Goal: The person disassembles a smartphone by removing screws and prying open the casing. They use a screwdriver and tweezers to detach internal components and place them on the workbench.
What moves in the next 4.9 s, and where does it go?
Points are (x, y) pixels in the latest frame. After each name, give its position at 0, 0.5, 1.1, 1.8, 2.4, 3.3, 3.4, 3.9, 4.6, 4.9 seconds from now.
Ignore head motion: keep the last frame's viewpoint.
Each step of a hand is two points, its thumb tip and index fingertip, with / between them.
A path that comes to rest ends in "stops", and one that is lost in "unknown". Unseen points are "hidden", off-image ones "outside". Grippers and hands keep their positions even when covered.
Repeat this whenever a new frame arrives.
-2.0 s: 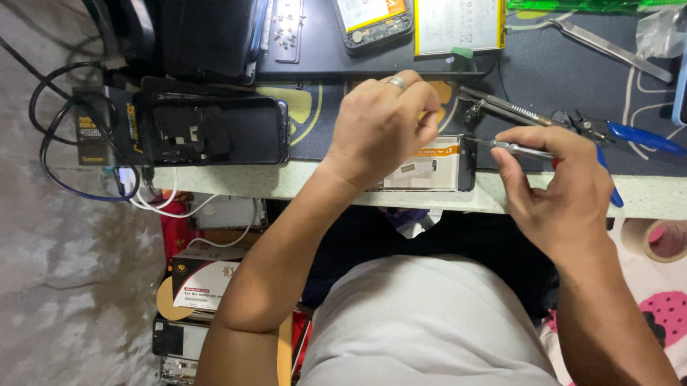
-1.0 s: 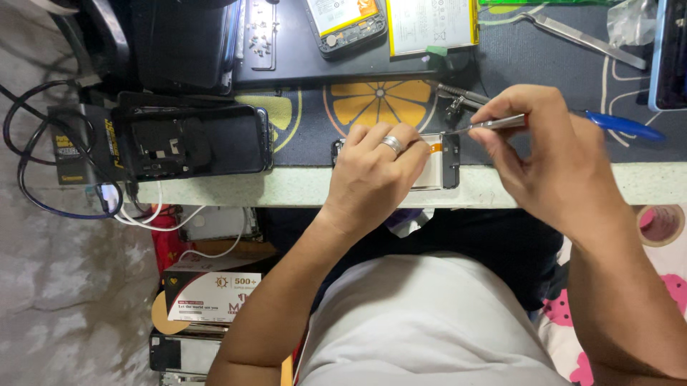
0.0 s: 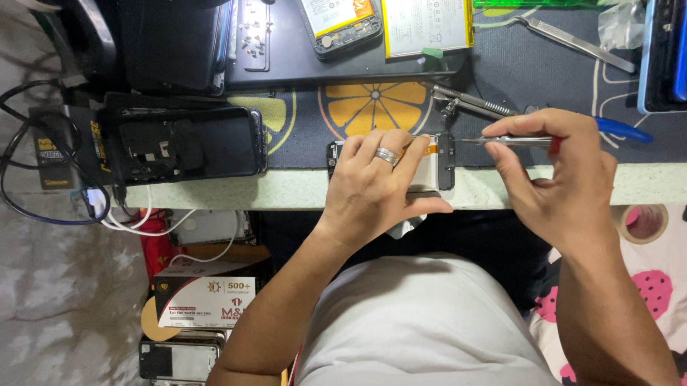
opened smartphone with orange ribbon cable: (391, 164) (396, 164) (398, 164) (395, 162) (394, 166) (381, 162) stops
silver precision screwdriver with red cap: (515, 140) (517, 148) (521, 148) (521, 141) (492, 124) (482, 124) (481, 123) (477, 128) (486, 135) (518, 139)
left hand: (451, 207)/(423, 136) (423, 153)/(439, 130) (450, 117)/(453, 105) (442, 194)/(429, 151) (442, 196)/(431, 151) (429, 192)/(423, 158) (425, 193)/(421, 159) (426, 195)/(421, 161) (425, 196)/(418, 162) (425, 169)/(420, 153)
right hand: (493, 142)/(530, 118) (493, 155)/(536, 128) (496, 148)/(536, 131) (496, 141)/(534, 120) (461, 137)/(484, 113) (458, 140)/(479, 107) (451, 136)/(474, 102) (457, 141)/(468, 105) (463, 143)/(481, 112) (492, 143)/(536, 114)

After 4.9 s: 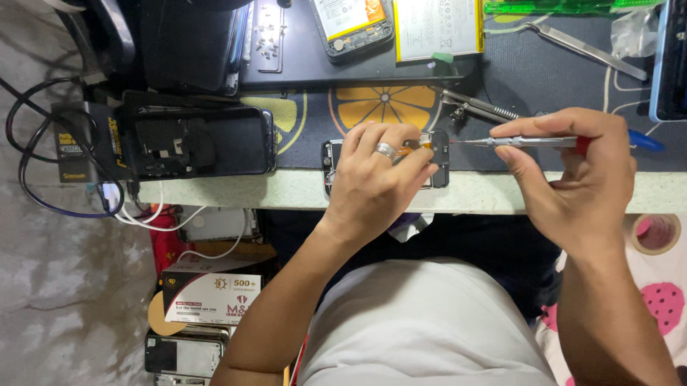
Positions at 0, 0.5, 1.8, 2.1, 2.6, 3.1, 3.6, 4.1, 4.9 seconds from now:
silver precision screwdriver with red cap: (528, 142) (542, 151) (495, 150) (510, 152) (498, 156) (478, 145) (479, 146) (485, 145) (485, 153)
left hand: (433, 170)/(429, 154) (454, 146)/(447, 145) (424, 174)/(423, 151) (442, 191)/(423, 150) (440, 192)/(425, 149) (439, 193)/(423, 151) (438, 197)/(424, 149) stops
right hand: (501, 146)/(547, 117) (509, 157)/(564, 131) (472, 155)/(494, 132) (484, 153)/(519, 130) (478, 160)/(492, 138) (455, 161)/(479, 131) (461, 161)/(477, 130) (466, 159)/(480, 129) (467, 161)/(485, 134)

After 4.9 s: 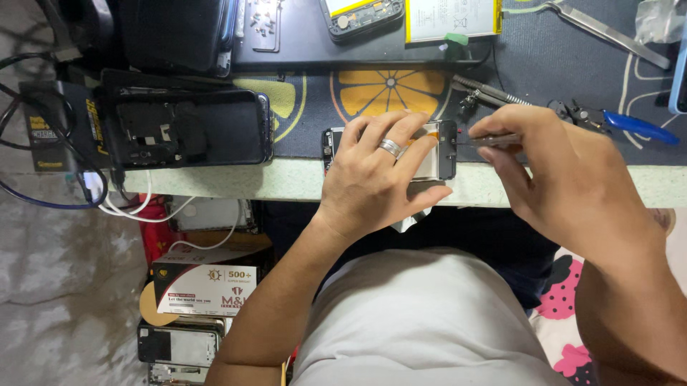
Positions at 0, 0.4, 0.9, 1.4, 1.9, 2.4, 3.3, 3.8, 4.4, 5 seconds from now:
silver precision screwdriver with red cap: (498, 140) (544, 142) (560, 150) (556, 150) (524, 157) (496, 155) (482, 162) (488, 158) (489, 155) (497, 155)
left hand: (448, 189)/(431, 137) (435, 158)/(433, 134) (465, 128)/(457, 124) (457, 117)/(453, 102) (443, 189)/(427, 137) stops
right hand: (477, 149)/(500, 120) (514, 146)/(564, 117) (531, 158)/(592, 133) (523, 155)/(582, 129) (498, 156)/(543, 134) (470, 162)/(496, 145) (466, 170)/(476, 147) (469, 167)/(486, 139) (471, 161)/(483, 140) (472, 166)/(492, 138)

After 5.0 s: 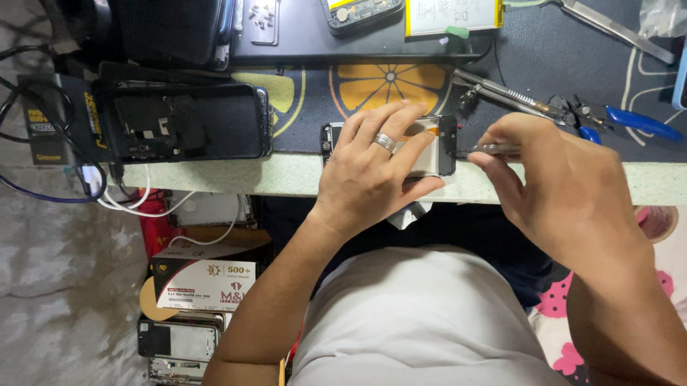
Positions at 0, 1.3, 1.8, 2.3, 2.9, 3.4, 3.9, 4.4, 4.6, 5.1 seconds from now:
opened smartphone with orange ribbon cable: (389, 149) (391, 146) (384, 141) (375, 136) stops
silver precision screwdriver with red cap: (498, 149) (571, 156) (538, 154) (507, 157) (489, 158) (470, 155) (470, 159) (474, 155) (471, 154) (486, 155)
left hand: (441, 183)/(428, 133) (483, 100)/(480, 79) (423, 169)/(432, 126) (416, 164)/(420, 126) (417, 163)/(419, 125) (416, 164)/(419, 126) (417, 163)/(416, 128) (490, 362)/(483, 306) (484, 352)/(481, 306) (485, 352)/(489, 322)
right hand: (472, 161)/(493, 131) (540, 158)/(606, 133) (511, 156)/(563, 132) (480, 156)/(524, 136) (466, 169)/(486, 147) (448, 166)/(457, 141) (458, 169)/(471, 145) (450, 162)/(475, 139) (447, 158)/(472, 134) (464, 161)/(488, 143)

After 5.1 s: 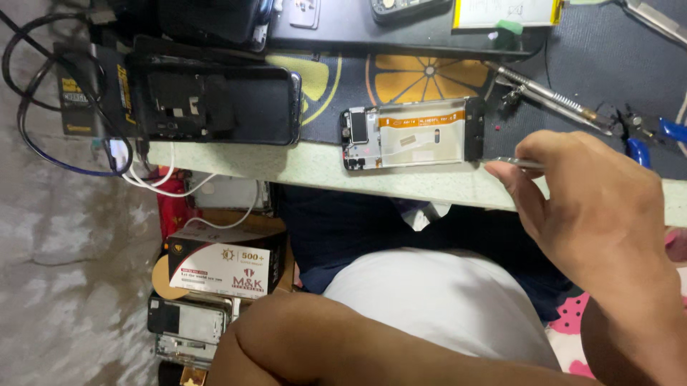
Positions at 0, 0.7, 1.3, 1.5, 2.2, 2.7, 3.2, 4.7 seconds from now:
opened smartphone with orange ribbon cable: (413, 134) (406, 134) (402, 135) (402, 133) (401, 136) (400, 136) (399, 138) (404, 135)
silver precision screwdriver with red cap: (520, 163) (515, 163) (525, 165) (522, 169) (492, 167) (509, 156) (493, 165) (503, 163)
left hand: (506, 372)/(513, 340) (445, 165)/(445, 145) (444, 166)/(442, 148) (447, 168)/(446, 149) (437, 158)/(432, 155) (438, 160)/(430, 157) (435, 161)/(432, 154) (439, 149)/(442, 138)
right hand: (494, 167)/(523, 151) (492, 174)/(513, 148) (502, 174)/(534, 147) (494, 174)/(537, 148) (483, 179)/(499, 157) (471, 167)/(497, 141) (463, 173)/(485, 151) (488, 177)/(511, 148)

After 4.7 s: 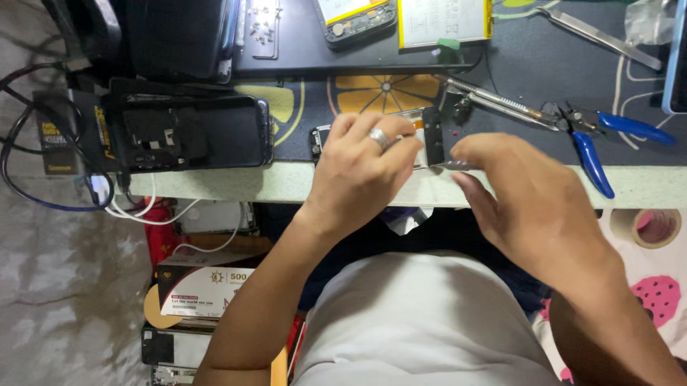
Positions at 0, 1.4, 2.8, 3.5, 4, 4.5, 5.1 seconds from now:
opened smartphone with orange ribbon cable: (378, 146) (377, 142) (387, 128) (374, 142) (379, 149) stops
silver precision screwdriver with red cap: (466, 165) (494, 165) (503, 162) (573, 143) (567, 53) (572, 47) (560, 44)
curved metal tweezers: (604, 40) (604, 40) (604, 40) (604, 40) (604, 40) (561, 26) (578, 19)
left hand: (412, 157)/(413, 146) (414, 166)/(410, 165) (437, 119)/(438, 104) (379, 183)/(365, 116) (383, 190)/(359, 118) (387, 195)/(346, 110) (386, 195)/(341, 111)
right hand: (455, 179)/(471, 151) (478, 165)/(515, 148) (481, 162)/(517, 147) (560, 147)/(599, 138) (581, 66)/(583, 66) (611, 56)/(598, 51) (615, 66)/(600, 59)

